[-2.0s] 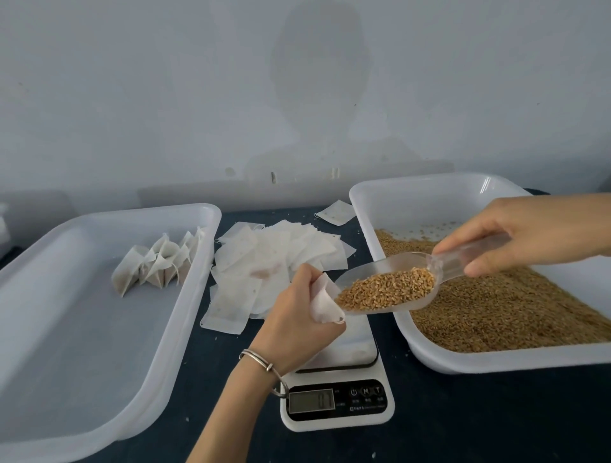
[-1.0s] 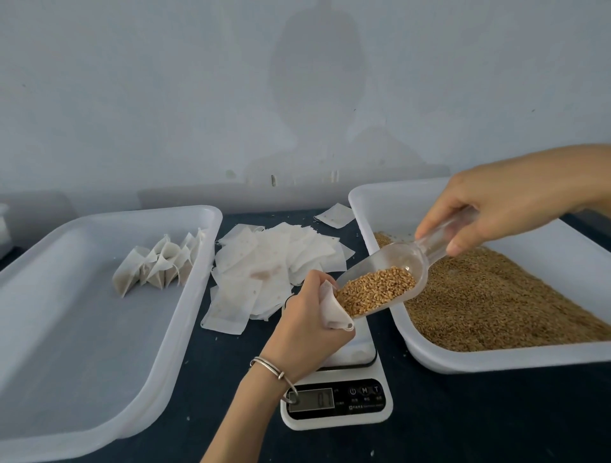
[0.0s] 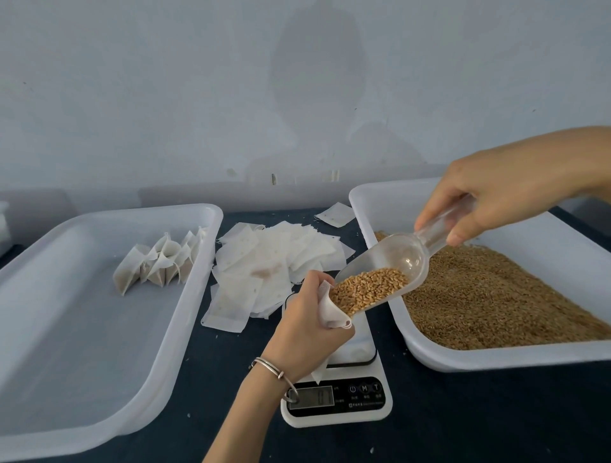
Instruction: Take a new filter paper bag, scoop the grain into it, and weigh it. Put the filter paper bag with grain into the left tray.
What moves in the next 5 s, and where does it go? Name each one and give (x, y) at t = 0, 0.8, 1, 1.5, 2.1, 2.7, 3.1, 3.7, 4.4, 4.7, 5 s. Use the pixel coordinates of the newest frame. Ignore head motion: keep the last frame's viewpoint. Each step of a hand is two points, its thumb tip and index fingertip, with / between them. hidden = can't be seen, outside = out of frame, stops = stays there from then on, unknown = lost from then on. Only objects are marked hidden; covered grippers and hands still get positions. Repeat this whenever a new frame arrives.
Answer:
clear plastic scoop: (401, 263) (401, 264) (401, 269) (450, 245) (446, 284) (450, 287) stops
white filter paper bag: (331, 313) (330, 317) (326, 317) (319, 307) (339, 307) (336, 322) (336, 322) (361, 320) (90, 242) (122, 261) (97, 274)
left hand: (350, 322)/(341, 291) (347, 319)/(339, 290) (345, 312)/(338, 289) (333, 299)/(337, 280) (352, 300)/(353, 274) (233, 283)/(245, 289) (241, 286)/(251, 291) (374, 338)/(364, 308) (75, 236)/(76, 233) (121, 267)/(115, 254) (242, 264)/(248, 263)
right hand: (440, 254)/(410, 247) (444, 256)/(412, 250) (444, 264)/(422, 258) (471, 270)/(458, 256) (455, 279)/(455, 247) (409, 299)/(393, 272) (417, 299)/(401, 277) (390, 319)/(373, 300) (306, 322)/(284, 305) (303, 335)/(281, 322) (298, 326)/(279, 311)

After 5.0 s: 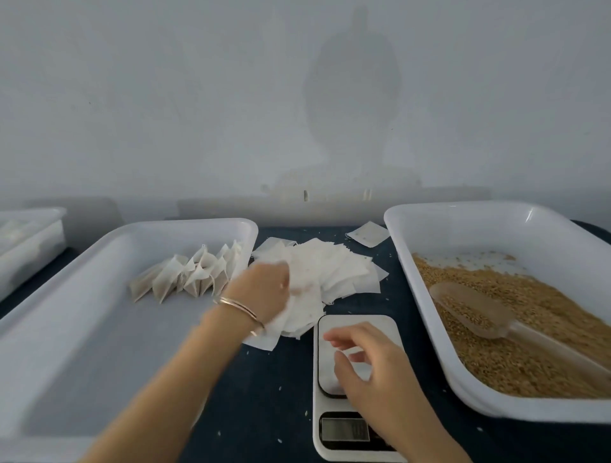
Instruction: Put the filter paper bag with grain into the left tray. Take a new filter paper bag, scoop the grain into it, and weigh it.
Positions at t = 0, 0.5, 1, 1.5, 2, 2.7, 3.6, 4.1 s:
white filter paper bag: (264, 335) (251, 309) (349, 346) (355, 357) (366, 349) (353, 343) (340, 353) (346, 364)
left hand: (278, 282)/(282, 281) (260, 327)/(263, 318) (346, 341)/(349, 361) (337, 316)/(324, 353) (401, 403)/(384, 377) (362, 366)/(373, 372) (360, 364)/(359, 361) (360, 372)/(379, 358)
right hand: (335, 352)/(317, 335) (352, 358)/(336, 343) (350, 329)/(338, 322) (354, 343)/(349, 342) (368, 334)/(369, 346) (355, 358)/(344, 333) (359, 355)/(339, 355) (360, 355)/(346, 381)

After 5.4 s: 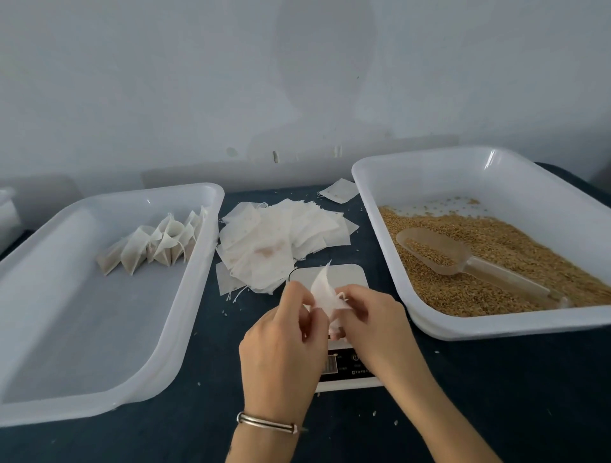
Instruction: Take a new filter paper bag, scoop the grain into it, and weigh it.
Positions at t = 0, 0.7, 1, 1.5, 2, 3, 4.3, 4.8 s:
clear plastic scoop: (458, 260) (458, 260) (458, 260) (457, 258) (498, 245) (475, 273) (411, 237) (402, 241)
white filter paper bag: (326, 299) (341, 301) (340, 308) (337, 308) (327, 298) (320, 292) (326, 278) (333, 280)
left hand: (321, 311)/(314, 309) (341, 312)/(347, 279) (346, 318)/(344, 296) (341, 314)/(341, 300) (328, 309)/(333, 287) (319, 305)/(323, 283) (331, 289)/(330, 266) (333, 289)/(334, 267)
right hand: (337, 301)/(326, 312) (331, 295)/(338, 284) (333, 314)/(328, 276) (451, 263)/(470, 259) (531, 232)/(529, 239) (501, 269)/(476, 277) (445, 246)/(416, 236) (435, 238)/(406, 228)

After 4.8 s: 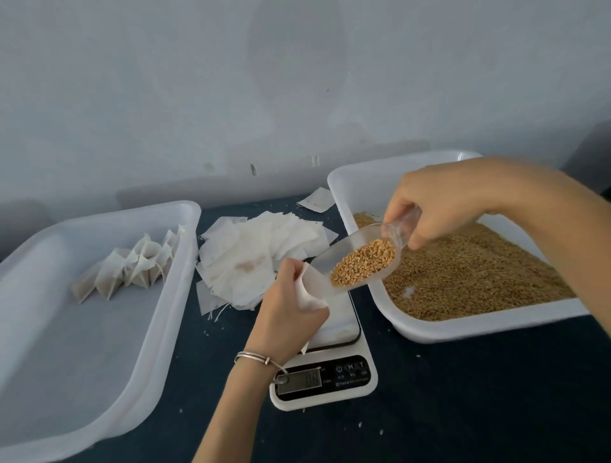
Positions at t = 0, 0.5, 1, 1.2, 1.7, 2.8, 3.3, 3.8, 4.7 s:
clear plastic scoop: (374, 251) (358, 251) (337, 246) (326, 247) (369, 207) (430, 240) (450, 251) (451, 278) (376, 245)
white filter paper bag: (310, 294) (310, 296) (306, 294) (304, 295) (286, 277) (321, 301) (321, 301) (336, 296) (302, 304)
left hand: (312, 302)/(312, 280) (310, 301)/(308, 286) (314, 300)/(308, 278) (311, 302)/(307, 289) (292, 279)/(294, 267) (215, 283)/(226, 283) (292, 273)/(298, 263) (333, 256)/(327, 271) (289, 278)/(292, 270)
right hand: (406, 246)/(378, 237) (393, 240)/(375, 235) (349, 220)/(338, 204) (341, 204)/(334, 203) (388, 224)/(404, 224) (440, 267)/(442, 254) (474, 255)/(474, 256) (481, 292)/(459, 285) (413, 245)/(381, 229)

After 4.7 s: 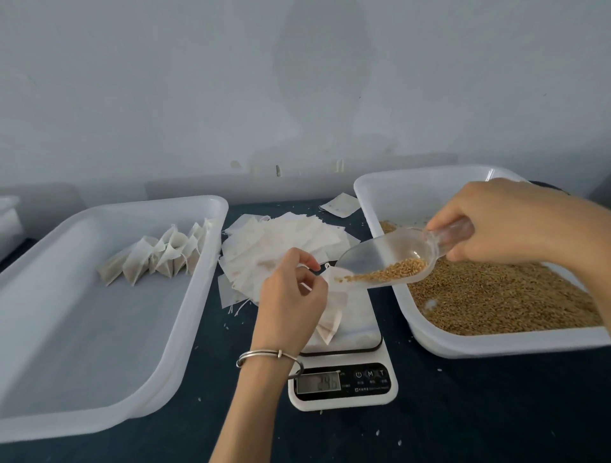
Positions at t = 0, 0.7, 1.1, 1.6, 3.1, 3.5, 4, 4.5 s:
clear plastic scoop: (409, 253) (409, 249) (407, 248) (407, 247) (478, 235) (446, 252) (446, 258) (448, 262)
white filter paper bag: (330, 305) (334, 306) (334, 306) (334, 306) (349, 306) stops
left hand: (317, 279)/(321, 271) (324, 278)/(328, 272) (324, 277)/(327, 272) (324, 278)/(326, 272) (232, 284)/(242, 294) (253, 291)/(261, 299) (376, 299)/(356, 266) (314, 250)/(314, 253)
right hand: (448, 256)/(415, 238) (444, 233)/(409, 228) (443, 232)/(411, 230) (448, 227)/(410, 229) (498, 261)/(496, 231) (458, 280)/(461, 252) (458, 288)/(463, 263) (458, 290)/(466, 262)

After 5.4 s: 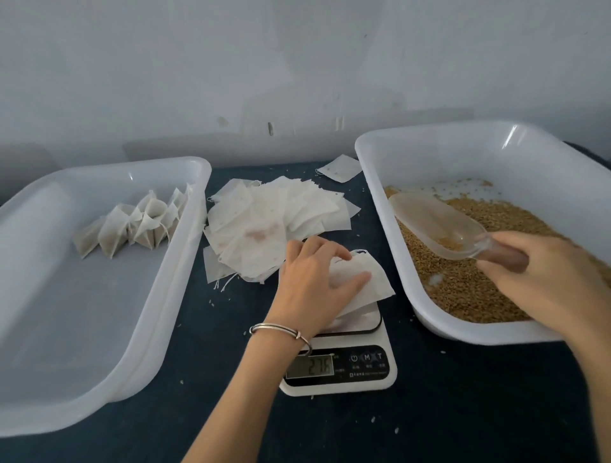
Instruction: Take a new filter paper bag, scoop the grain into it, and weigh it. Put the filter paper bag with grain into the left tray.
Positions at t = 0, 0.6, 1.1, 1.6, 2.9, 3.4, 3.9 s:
clear plastic scoop: (456, 235) (459, 234) (456, 243) (454, 250) (449, 250) (459, 255) (459, 255)
white filter paper bag: (361, 283) (361, 261) (115, 198) (160, 236) (152, 256) stops
white filter paper bag: (257, 245) (257, 245) (257, 245) (257, 245) (255, 262) (251, 261) (265, 284)
left hand: (369, 271)/(354, 258) (363, 258)/(358, 257) (96, 177)/(95, 185) (173, 216)/(173, 208) (243, 240)/(242, 251) (223, 226)/(225, 238) (230, 239)/(263, 264)

